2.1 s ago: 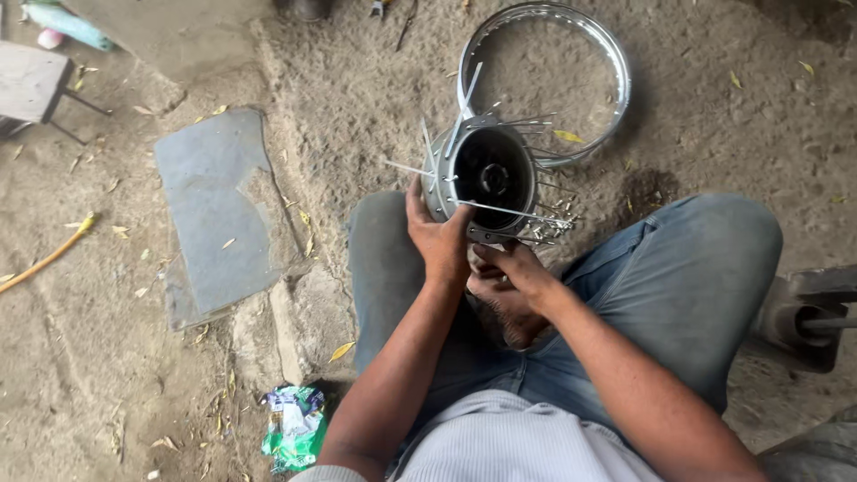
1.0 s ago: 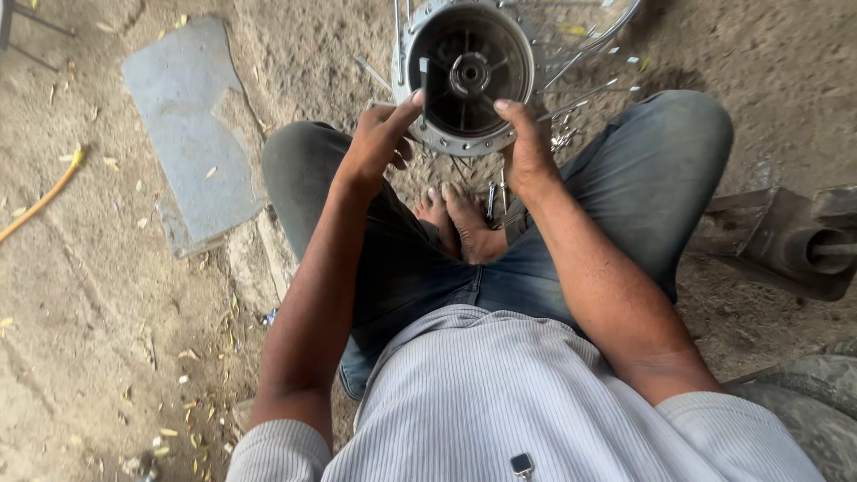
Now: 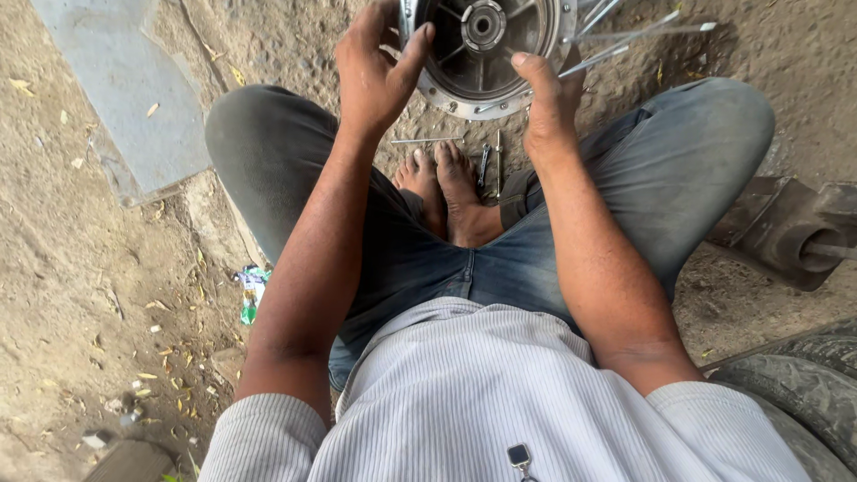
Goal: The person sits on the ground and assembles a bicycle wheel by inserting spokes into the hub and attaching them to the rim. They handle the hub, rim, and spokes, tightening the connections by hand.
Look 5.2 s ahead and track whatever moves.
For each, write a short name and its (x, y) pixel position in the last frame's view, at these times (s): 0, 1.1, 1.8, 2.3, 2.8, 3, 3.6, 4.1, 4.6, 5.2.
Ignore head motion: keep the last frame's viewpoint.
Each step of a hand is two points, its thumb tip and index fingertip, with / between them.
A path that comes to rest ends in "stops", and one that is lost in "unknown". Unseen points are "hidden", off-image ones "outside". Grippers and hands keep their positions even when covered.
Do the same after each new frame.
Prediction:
silver wheel hub with spokes: (483, 32) (479, 26) (445, 19) (454, 17) (438, 23) (441, 19) outside outside outside outside
thin steel spoke: hidden hidden hidden (552, 35) (501, 34) hidden hidden hidden hidden hidden
left hand: (426, 31)/(408, 9) (433, 35)/(425, 15) (413, 41)/(393, 37) (423, 29)/(405, 26) (409, 43)/(391, 39) (411, 38)/(393, 35) (372, 18)/(370, 19) (372, 19)/(376, 20) (383, 18)/(372, 21) (381, 21)/(357, 20)
right hand: (523, 65)/(542, 31) (530, 41)/(532, 31) (550, 24)/(557, 25) (556, 19)/(558, 18) (482, 33)/outside (464, 55)/(465, 33) (497, 53)/(497, 62) (451, 101)/(460, 103) (438, 121)/(425, 107) (479, 113)/(487, 109)

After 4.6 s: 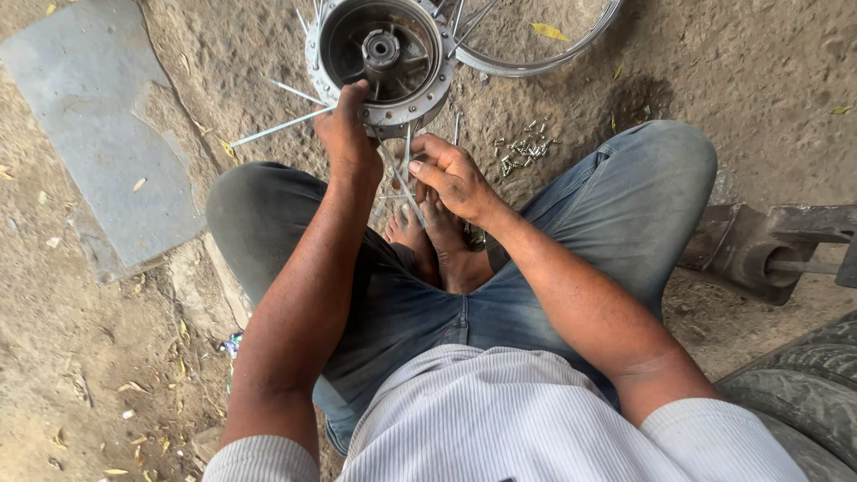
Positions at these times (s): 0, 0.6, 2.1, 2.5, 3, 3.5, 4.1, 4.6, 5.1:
silver wheel hub with spokes: (380, 58) (376, 63) (414, 78) (415, 68) (419, 77) (426, 71) (374, 74) (394, 77) (393, 80)
thin steel spoke: hidden hidden hidden (453, 119) (482, 104) (517, 85) hidden hidden hidden
left hand: (357, 83)/(347, 86) (356, 86)/(334, 85) (396, 97)/(380, 93) (404, 90)/(381, 97) (409, 94)/(381, 103) (406, 88)/(369, 90) (352, 98)/(351, 101) (366, 103)/(373, 105) (365, 104)/(373, 108)
right hand: (414, 169)/(401, 157) (450, 159)/(457, 155) (440, 146)/(454, 135) (446, 125)/(456, 111) (457, 117)/(459, 120) (575, 56)/(567, 58) (494, 119)/(487, 122) (438, 142)/(462, 115) (440, 135)/(461, 116)

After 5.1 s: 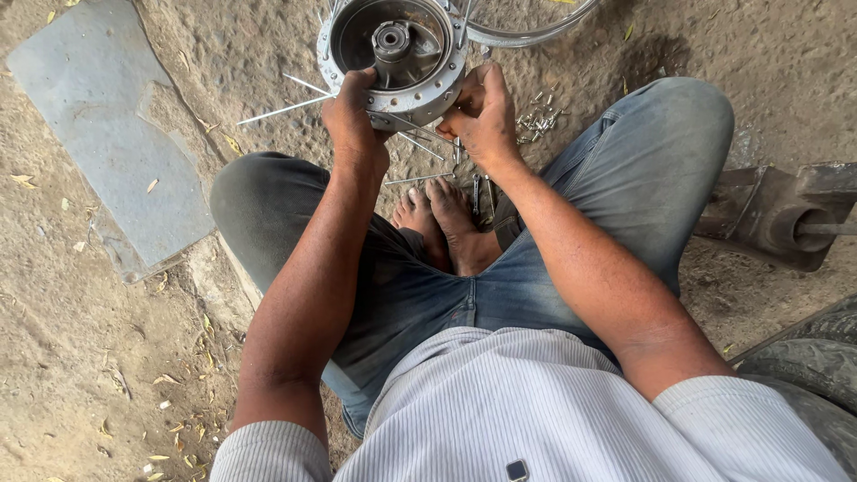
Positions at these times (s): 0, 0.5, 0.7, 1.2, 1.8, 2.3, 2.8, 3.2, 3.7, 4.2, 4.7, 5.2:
silver wheel hub with spokes: (391, 50) (390, 51) (391, 53) (387, 52) (384, 55) (391, 52) (389, 56) (385, 60) (384, 61) (423, 71) (403, 60) (437, 68)
thin steel spoke: hidden hidden hidden (494, 66) hidden hidden hidden (466, 81) (486, 71) (504, 61) (511, 54) (518, 48)
left hand: (364, 76)/(373, 81) (366, 76)/(369, 81) (366, 74)/(368, 80) (364, 75)/(350, 86) (361, 76)/(348, 85) (365, 77)/(356, 84) (364, 78)/(358, 84) (365, 81)/(340, 91) (359, 79)/(356, 78) (382, 90)/(372, 82) (367, 79)/(369, 81) (404, 81)/(397, 79)
right hand: (443, 105)/(465, 84) (433, 98)/(446, 83) (442, 99)/(445, 95) (516, 48)/(518, 63) (471, 97)/(469, 93) (442, 115)/(446, 88) (437, 103)/(442, 88) (477, 77)/(480, 88) (497, 68)/(499, 79) (507, 68)/(499, 71) (501, 49)/(501, 61) (515, 61)/(515, 72)

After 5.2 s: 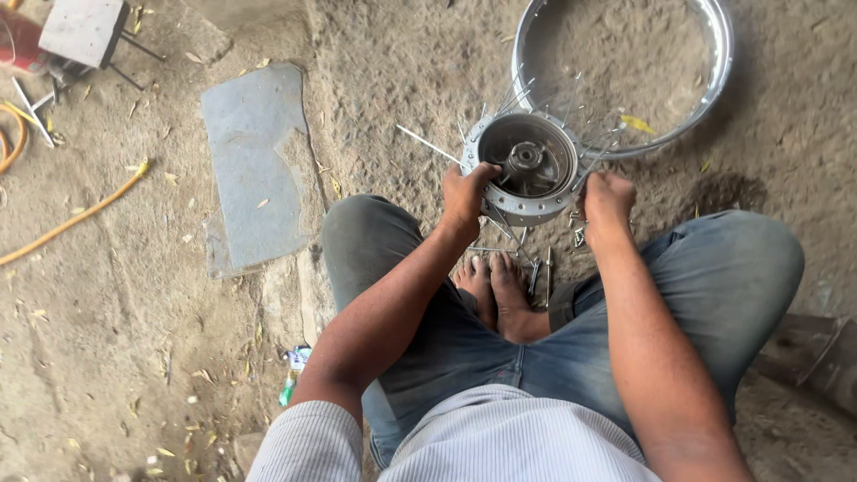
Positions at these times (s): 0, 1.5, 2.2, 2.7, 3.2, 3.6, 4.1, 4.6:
silver wheel hub with spokes: (524, 162) (507, 151) (490, 149) (499, 153) (495, 151) (488, 148) (491, 154) (498, 159)
thin steel spoke: (596, 161) (614, 164) (583, 169) (562, 173) (557, 175) (553, 178) (548, 181) (599, 175)
left hand: (494, 166)/(487, 163) (482, 159)/(479, 163) (466, 161)/(459, 163) (471, 161)/(462, 164) (468, 159)/(457, 163) (461, 158)/(463, 164) (468, 164)/(447, 164) (474, 166)/(463, 162)
right hand: (590, 170)/(590, 179) (610, 159)/(648, 138) (547, 169)/(549, 157) (563, 182)/(556, 163) (556, 185)/(564, 173) (538, 183)/(554, 173) (544, 174)/(545, 175) (634, 143)/(633, 134)

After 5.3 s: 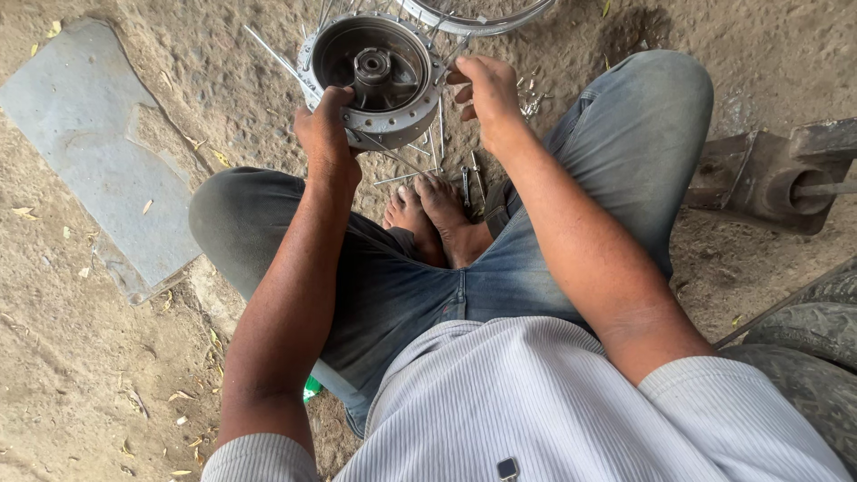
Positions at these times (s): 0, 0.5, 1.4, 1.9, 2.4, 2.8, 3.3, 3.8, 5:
thin steel spoke: (453, 68) (462, 58) (439, 38) (440, 69) hidden hidden hidden hidden (457, 36)
right hand: (459, 68)/(452, 72) (449, 62)/(461, 48) (431, 45)/(430, 31) (424, 71)/(429, 63) (444, 87)/(446, 76) (449, 93)/(448, 93) (439, 83)/(446, 62) (434, 85)/(431, 63) (467, 23)/(470, 35)

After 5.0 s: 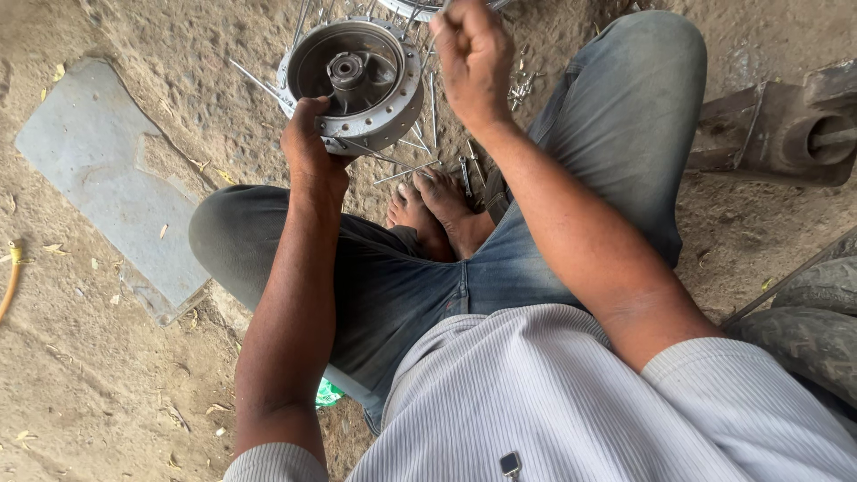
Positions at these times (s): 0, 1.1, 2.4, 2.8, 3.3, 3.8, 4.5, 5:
silver wheel hub with spokes: (349, 80) (347, 78) (350, 82) (348, 82) (361, 90) (357, 86) (370, 94) (367, 95)
thin steel spoke: (433, 36) (451, 28) (412, 23) (409, 24) (410, 27) (423, 30) (436, 33) (448, 35)
left hand: (320, 101)/(332, 104) (316, 101)/(330, 103) (318, 105)/(333, 105) (318, 106)/(333, 105) (331, 108)/(329, 115) (330, 107)/(325, 112) (341, 112)/(331, 114) (339, 112)/(328, 118)
right hand: (440, 22)/(446, 33) (451, 9)/(461, 5) (425, 62)/(418, 27) (426, 64)/(409, 41) (415, 32)/(407, 33) (437, 18)/(432, 30) (428, 59)/(433, 77) (432, 55)/(437, 53)

